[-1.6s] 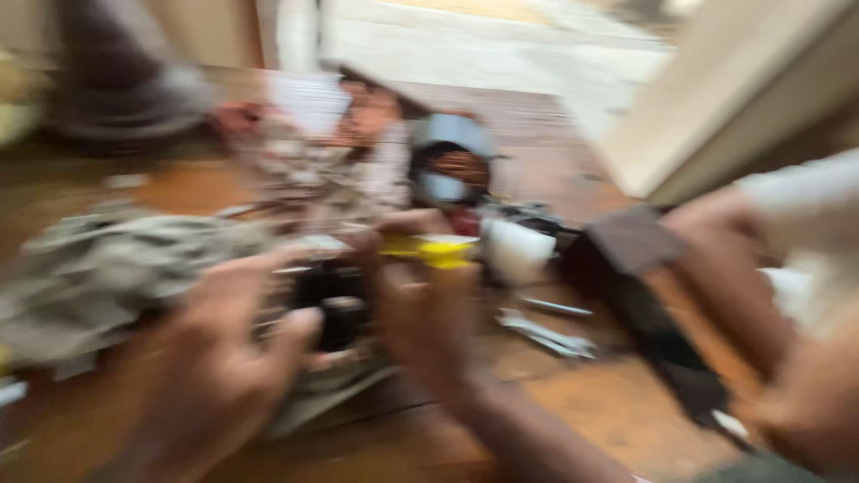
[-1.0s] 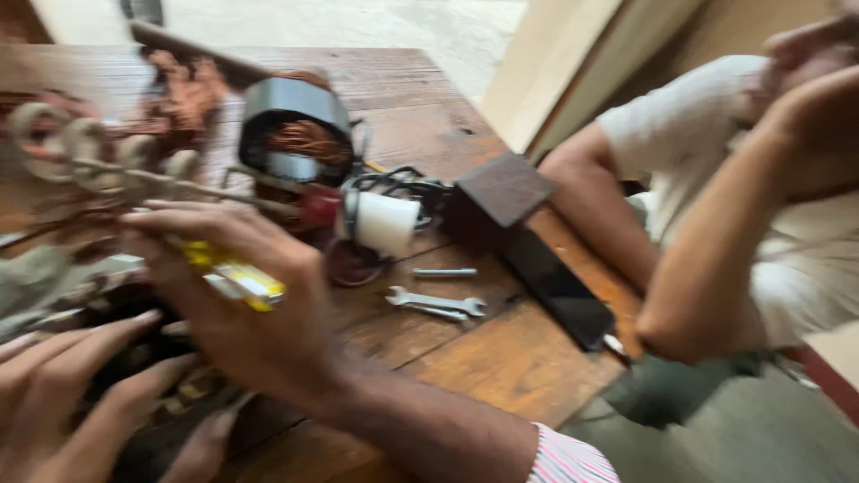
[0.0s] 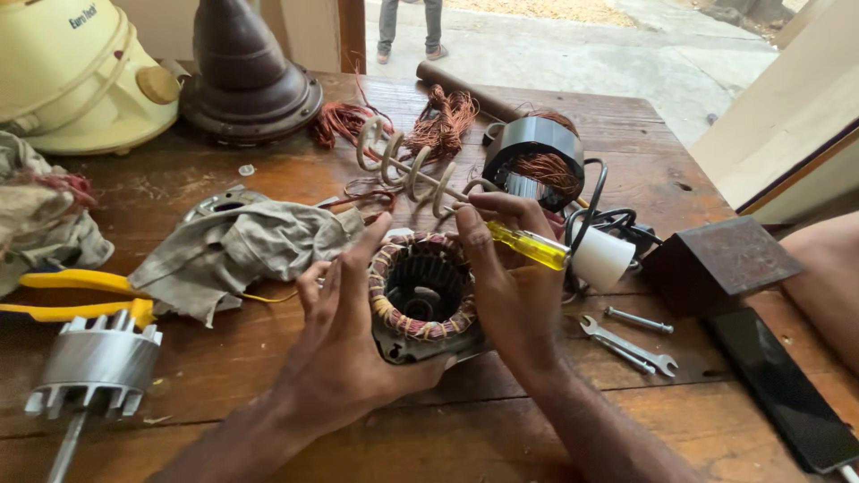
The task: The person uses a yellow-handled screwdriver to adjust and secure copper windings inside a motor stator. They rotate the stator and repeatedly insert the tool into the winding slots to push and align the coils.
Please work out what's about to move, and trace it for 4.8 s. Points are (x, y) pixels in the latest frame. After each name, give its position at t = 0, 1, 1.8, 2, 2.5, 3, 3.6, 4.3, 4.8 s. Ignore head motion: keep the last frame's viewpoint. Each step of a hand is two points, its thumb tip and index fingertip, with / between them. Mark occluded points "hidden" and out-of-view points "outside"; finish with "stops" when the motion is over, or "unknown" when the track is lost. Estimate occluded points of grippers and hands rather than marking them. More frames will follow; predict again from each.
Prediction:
yellow-handled screwdriver: (514, 239) (533, 230) (506, 231) (679, 190) outside (654, 191) (498, 262) (505, 274) (578, 259)
motor stator with laced windings in silver housing: (424, 295) (438, 306) (427, 306) (417, 297) (398, 288) (419, 293) (422, 292) (425, 292) (437, 304)
left hand: (452, 374)/(376, 220) (431, 393)/(406, 220) (340, 282)/(321, 260) (339, 295)/(323, 263) (335, 284)/(327, 262) (338, 291)/(337, 197) (430, 342)/(413, 250) (428, 354)/(390, 224) (436, 365)/(406, 236)
right hand: (465, 215)/(472, 202) (495, 211)/(487, 200) (478, 203)/(466, 194) (664, 170)/(687, 137) outside (649, 159)/(645, 149) (466, 224)/(457, 215) (487, 232)/(473, 212) (555, 208)/(549, 160)

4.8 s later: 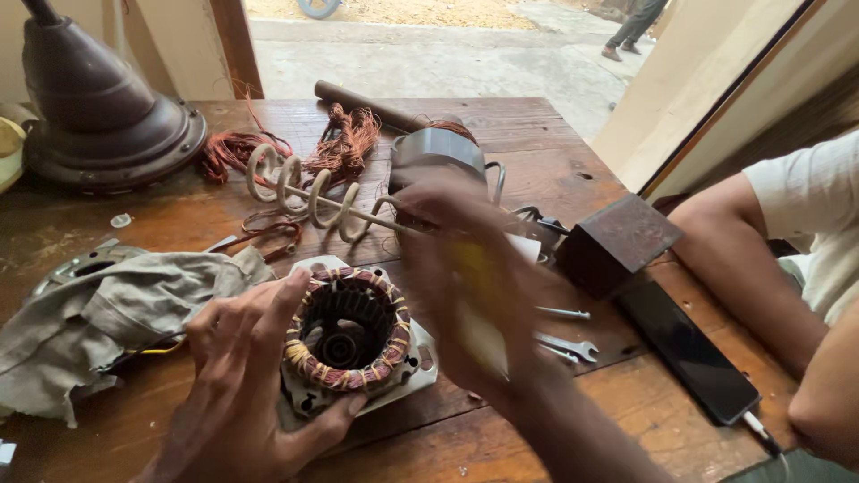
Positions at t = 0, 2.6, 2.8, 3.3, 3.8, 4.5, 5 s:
yellow-handled screwdriver: (467, 275) (445, 310) (450, 269) (443, 236) (438, 246) (413, 271) (415, 277)
right hand: (435, 227)/(424, 177) (419, 258)/(453, 216) (426, 249)/(453, 203) (424, 212)/(401, 194) (423, 218)/(403, 208) (405, 254)/(393, 234) (396, 269)/(389, 253)

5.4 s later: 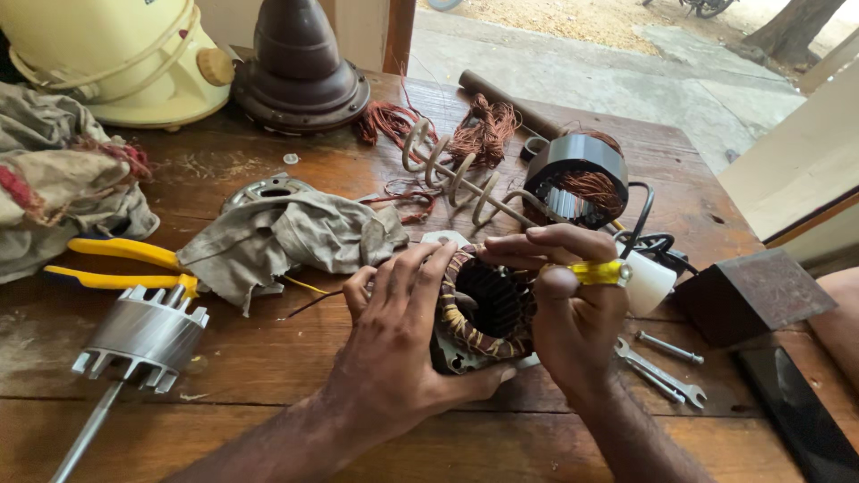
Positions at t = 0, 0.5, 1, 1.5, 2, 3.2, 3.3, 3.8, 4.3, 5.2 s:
yellow-handled screwdriver: (570, 272) (550, 287) (576, 250) (571, 250) (574, 247) (569, 244) (569, 244) (568, 240) (666, 225) (528, 259)
right hand: (553, 267)/(541, 233) (526, 281)/(509, 242) (567, 235)/(529, 213) (581, 228)/(533, 205) (581, 226)/(531, 205) (583, 216)/(528, 206) (583, 216)/(528, 209) (578, 215)/(526, 210) (618, 202)/(602, 191) (508, 277)/(509, 250)

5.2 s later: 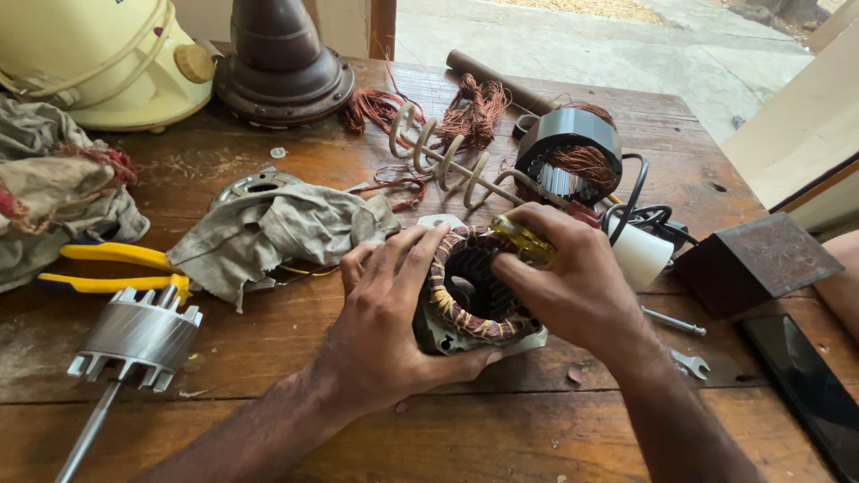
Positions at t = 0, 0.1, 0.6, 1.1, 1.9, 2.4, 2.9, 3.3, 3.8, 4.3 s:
yellow-handled screwdriver: (519, 239) (519, 239) (542, 227) (593, 235) (551, 235) (550, 244) (544, 211) (554, 192) (575, 174) hidden
motor stator with laced windings in silver housing: (481, 290) (481, 290) (477, 292) (480, 289) (480, 288) (476, 292) (476, 290) (483, 298) (499, 308) (503, 310)
left hand: (489, 365)/(437, 232) (489, 366)/(438, 231) (483, 362)/(428, 244) (484, 360)/(436, 227) (472, 331)/(445, 227) (491, 362)/(443, 231) (493, 364)/(445, 238) (499, 372)/(458, 240) (512, 388)/(472, 249) (523, 383)/(474, 253)
right hand: (499, 259)/(500, 231) (501, 260)/(499, 237) (509, 222)/(515, 212) (618, 211)/(577, 203) (574, 220)/(549, 214) (551, 227)/(538, 219) (516, 198)/(515, 205) (529, 178)/(513, 191) (555, 174)/(526, 196) (619, 147)/(574, 206)

